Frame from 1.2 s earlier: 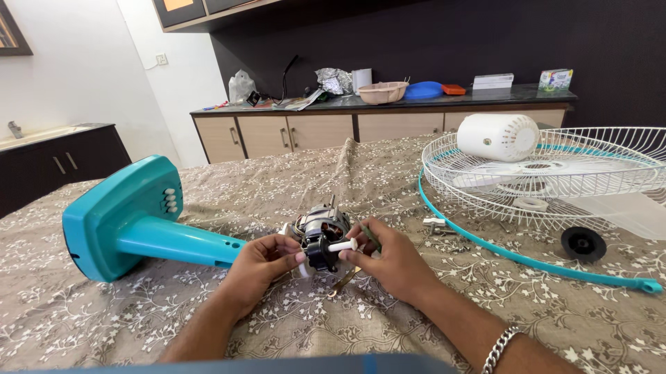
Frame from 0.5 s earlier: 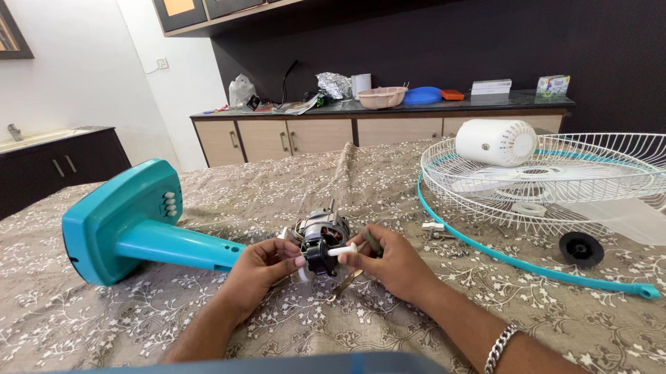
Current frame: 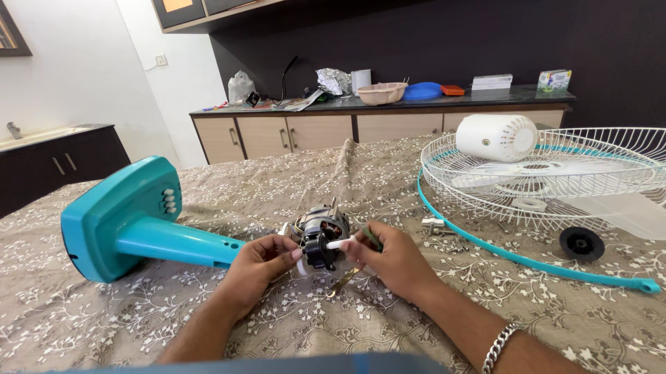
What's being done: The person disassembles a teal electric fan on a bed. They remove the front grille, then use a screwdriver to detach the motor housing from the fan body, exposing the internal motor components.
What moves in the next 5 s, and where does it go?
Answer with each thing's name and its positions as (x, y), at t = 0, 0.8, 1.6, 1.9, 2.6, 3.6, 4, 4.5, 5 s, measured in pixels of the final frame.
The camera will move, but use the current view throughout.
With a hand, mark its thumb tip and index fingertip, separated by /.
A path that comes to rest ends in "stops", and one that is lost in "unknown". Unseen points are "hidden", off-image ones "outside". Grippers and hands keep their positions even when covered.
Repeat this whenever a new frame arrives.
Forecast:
white plastic oscillation knob: (341, 244) (344, 244) (343, 245) (344, 244) (342, 245) (359, 270) (356, 271) (400, 257) (451, 240)
green-handled screwdriver: (371, 238) (373, 234) (376, 236) (374, 236) (367, 243) (378, 236) (370, 255) (446, 221) (394, 237)
left hand: (298, 254)/(297, 251) (297, 254)/(297, 251) (297, 253)/(296, 251) (297, 254)/(295, 251) (297, 253)/(296, 250) (296, 253)/(297, 251) (297, 251)/(295, 246) (337, 281)/(328, 278) (332, 296)/(343, 277)
right hand: (347, 248)/(358, 252) (339, 258)/(348, 230) (347, 235)/(357, 252) (345, 255)/(349, 247) (345, 245)/(363, 260) (350, 242)/(366, 253) (354, 276)/(356, 274) (429, 232)/(438, 235) (371, 263)/(372, 246)

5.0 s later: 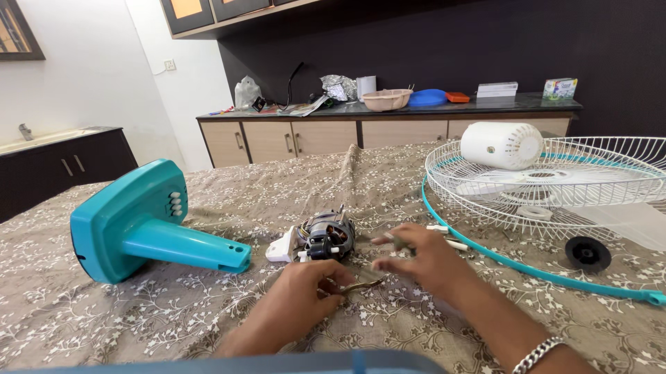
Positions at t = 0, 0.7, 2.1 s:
green-handled screwdriver: (399, 242) (417, 219) hidden
flat brass link arm: (360, 285) hidden (446, 255)
left hand: (336, 299)/(347, 281) (335, 259)/(298, 221) (356, 310)/(336, 260)
right hand: (375, 267)/(376, 250) (405, 220)/(408, 231) (358, 260)/(360, 244)

